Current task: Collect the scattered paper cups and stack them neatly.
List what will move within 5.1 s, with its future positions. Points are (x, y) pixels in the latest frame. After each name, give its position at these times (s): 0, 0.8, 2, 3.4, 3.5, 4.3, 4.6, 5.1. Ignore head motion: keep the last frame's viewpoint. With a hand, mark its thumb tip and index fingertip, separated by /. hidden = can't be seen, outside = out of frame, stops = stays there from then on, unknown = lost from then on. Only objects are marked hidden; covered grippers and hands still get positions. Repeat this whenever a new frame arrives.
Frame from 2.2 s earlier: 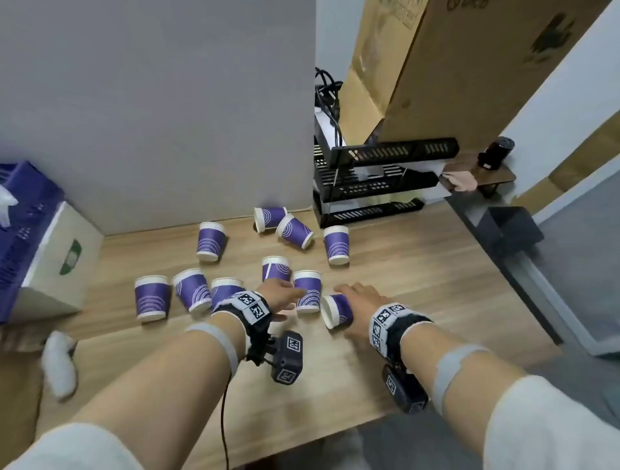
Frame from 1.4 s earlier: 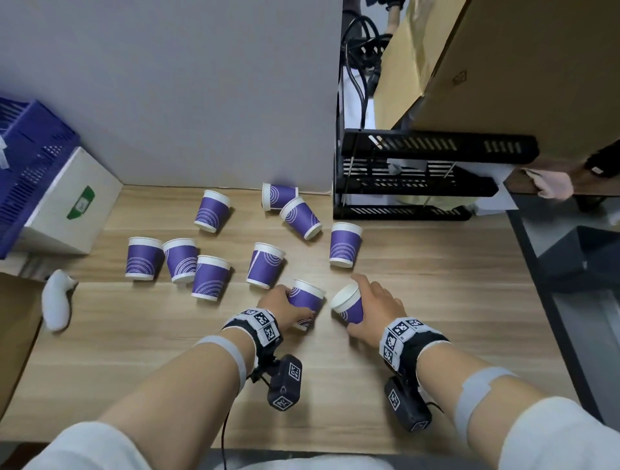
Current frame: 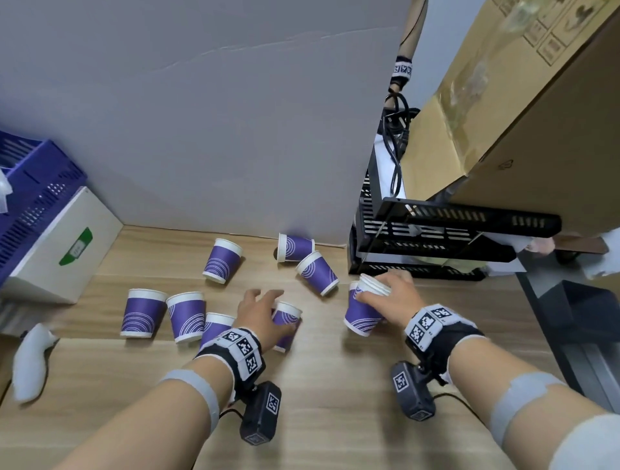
purple paper cup: (143, 313) (143, 313) (143, 313) (143, 313) (143, 313) (143, 313) (143, 313) (194, 313)
purple paper cup: (187, 316) (187, 316) (187, 316) (192, 308) (193, 307) (206, 311) (217, 309) (214, 291)
purple paper cup: (217, 329) (217, 329) (238, 307) hidden hidden hidden hidden hidden
purple paper cup: (361, 313) (361, 313) (332, 311) hidden hidden hidden hidden hidden
purple paper cup: (285, 325) (290, 342) (286, 353) hidden hidden hidden hidden hidden
purple paper cup: (373, 288) (337, 364) (337, 308) (285, 357) (282, 346) (215, 288) (226, 286) (229, 268)
left hand: (294, 326)/(281, 292) (300, 363)/(281, 351) (255, 323)/(229, 287) (196, 326)/(187, 291) (200, 325)/(188, 290) (211, 327)/(198, 276) (186, 312)/(162, 273) (185, 339)/(185, 295)
right hand: (357, 299)/(371, 286) (332, 384)/(332, 338) (323, 324)/(341, 289) (280, 382)/(276, 333) (272, 369)/(274, 321) (195, 305)/(220, 269) (206, 303)/(232, 269) (207, 281)/(237, 249)

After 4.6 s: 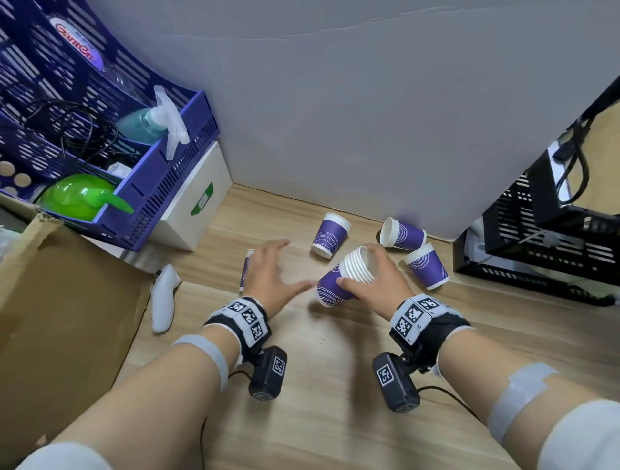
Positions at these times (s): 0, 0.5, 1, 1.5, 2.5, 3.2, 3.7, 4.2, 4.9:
purple paper cup: (247, 271) (304, 282) (325, 274) (288, 273) (319, 267) (329, 267) (332, 278) (366, 284) outside
purple paper cup: (335, 285) (335, 266) hidden hidden hidden hidden hidden hidden hidden
purple paper cup: (330, 235) (330, 235) (330, 235) (325, 240) (326, 259) hidden hidden hidden hidden
purple paper cup: (402, 235) (402, 235) (402, 235) (402, 235) (389, 226) (344, 248) (339, 271) hidden hidden
purple paper cup: (426, 266) (426, 266) (426, 266) (426, 266) (426, 266) (426, 266) (406, 267) (408, 265) outside
purple paper cup: (357, 266) (364, 249) (331, 265) (294, 266) hidden hidden hidden hidden hidden
left hand: (315, 283)/(289, 241) (301, 307)/(301, 264) (341, 291)/(330, 257) (300, 288)/(283, 263) (336, 283)/(315, 260) (346, 284)/(327, 259) (347, 297)/(328, 271) (384, 309)/(367, 276) outside
right hand: (339, 280)/(361, 249) (345, 258)/(371, 230) (333, 253)/(338, 236) (339, 238)/(338, 224) (384, 238)/(378, 226) (364, 249)/(363, 254) (404, 272)/(408, 255) (416, 263)/(420, 236) outside

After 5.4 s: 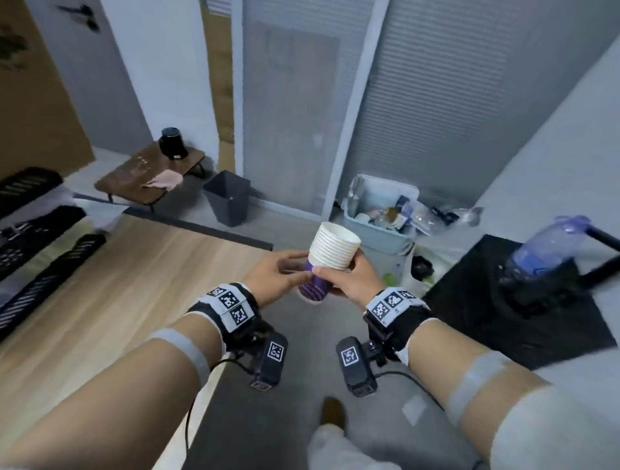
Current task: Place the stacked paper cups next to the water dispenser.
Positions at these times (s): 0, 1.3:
purple paper cup: (325, 266) (557, 289)
purple paper cup: (336, 241) (560, 284)
left hand: (310, 276)/(312, 256) (529, 278)/(533, 278)
right hand: (310, 272)/(331, 247) (539, 293)/(564, 292)

